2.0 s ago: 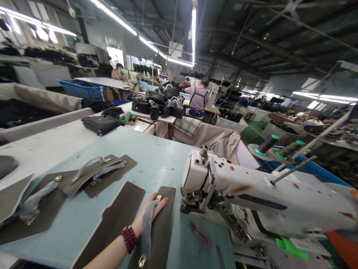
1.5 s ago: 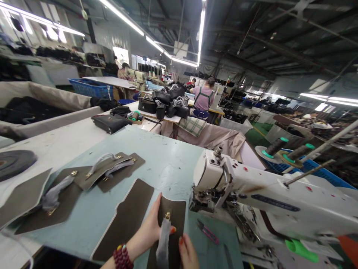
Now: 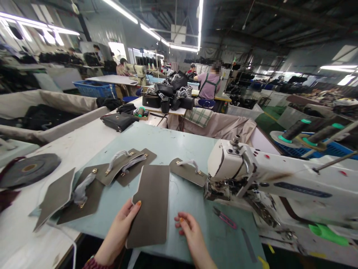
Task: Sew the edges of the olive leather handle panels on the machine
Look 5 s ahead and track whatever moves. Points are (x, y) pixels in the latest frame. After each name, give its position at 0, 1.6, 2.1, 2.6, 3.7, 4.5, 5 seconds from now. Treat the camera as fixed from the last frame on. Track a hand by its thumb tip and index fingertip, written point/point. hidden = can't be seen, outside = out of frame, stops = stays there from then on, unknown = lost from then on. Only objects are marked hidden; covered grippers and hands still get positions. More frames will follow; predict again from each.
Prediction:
olive leather panel with wrapped handle and lining: (151, 205) (193, 238) (191, 237) (196, 238) (193, 244) (178, 235) (186, 254)
right hand: (181, 216)/(179, 215) (211, 246)/(206, 244) (209, 247)/(205, 242) (210, 248)/(207, 244) (224, 247)/(225, 247) (227, 235)/(215, 227) (224, 251)/(212, 254)

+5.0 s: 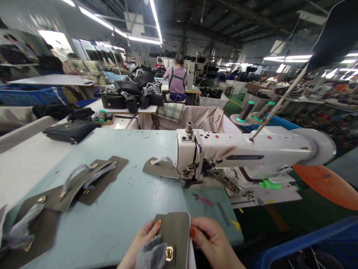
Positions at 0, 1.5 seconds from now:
olive leather panel with wrapped handle and lining: (166, 245) (173, 252)
left hand: (164, 223)/(166, 224) (146, 242)/(150, 257)
right hand: (190, 229)/(183, 236) (227, 204)/(236, 218)

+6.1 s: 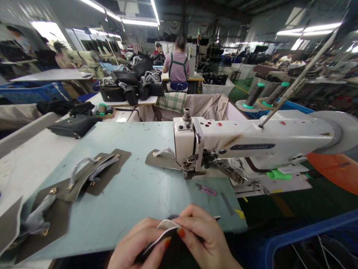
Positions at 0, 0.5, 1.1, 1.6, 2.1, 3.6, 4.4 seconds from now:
olive leather panel with wrapped handle and lining: (168, 241) (168, 242) (170, 242) (172, 239) (178, 229) (141, 197) (157, 214)
right hand: (179, 232)/(166, 227) (178, 233)/(167, 227) (182, 228)/(175, 229) (179, 231)/(170, 221) (183, 210)/(190, 228) (188, 206)/(181, 214) (163, 228)/(167, 238)

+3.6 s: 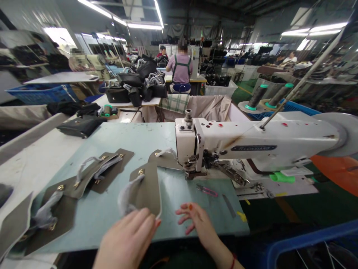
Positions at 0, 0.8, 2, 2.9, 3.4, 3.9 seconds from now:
olive leather panel with wrapped handle and lining: (143, 196) (162, 211) (172, 168) (172, 167) (170, 165) (166, 159)
left hand: (167, 230)/(162, 234) (164, 225)/(170, 238) (183, 168)/(184, 169) (183, 172)/(184, 175) (181, 170)/(180, 172) (180, 170)/(180, 174)
right hand: (189, 206)/(182, 215) (164, 227)/(168, 238) (186, 175)/(184, 186) (186, 174)/(182, 184) (185, 173)/(179, 180) (185, 173)/(180, 180)

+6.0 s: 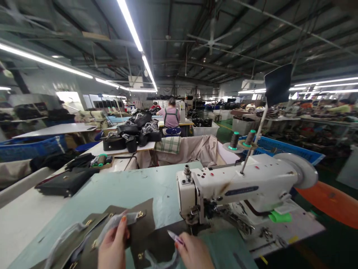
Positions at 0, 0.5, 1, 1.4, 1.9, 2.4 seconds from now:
olive leather panel with wrapped handle: (128, 224) (171, 161) hidden hidden hidden hidden
olive leather panel with wrapped handle and lining: (158, 248) (158, 248) (160, 245) (147, 254) (147, 252) (151, 253)
pink thread snips: (176, 238) (215, 255) (219, 253) stops
left hand: (128, 221)/(129, 219) (170, 162)/(166, 160) outside/(173, 246) (178, 245)/(181, 227) (179, 238)/(180, 226) (180, 241)/(179, 226)
right hand: (183, 246)/(180, 248) (208, 241)/(206, 237) (195, 247)/(190, 242) (191, 240)/(186, 255) (190, 237)/(184, 245) (190, 236)/(185, 248)

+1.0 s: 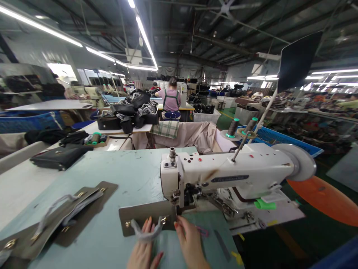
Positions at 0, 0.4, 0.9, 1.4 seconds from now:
olive leather panel with wrapped handle and lining: (148, 219) (134, 225) (134, 224) (137, 225)
left hand: (159, 242)/(158, 222) (163, 220)/(168, 206) (165, 215)/(167, 205) (165, 218)/(166, 205)
right hand: (178, 224)/(175, 219) (174, 219)/(169, 230) (174, 215)/(169, 222) (175, 215)/(169, 224)

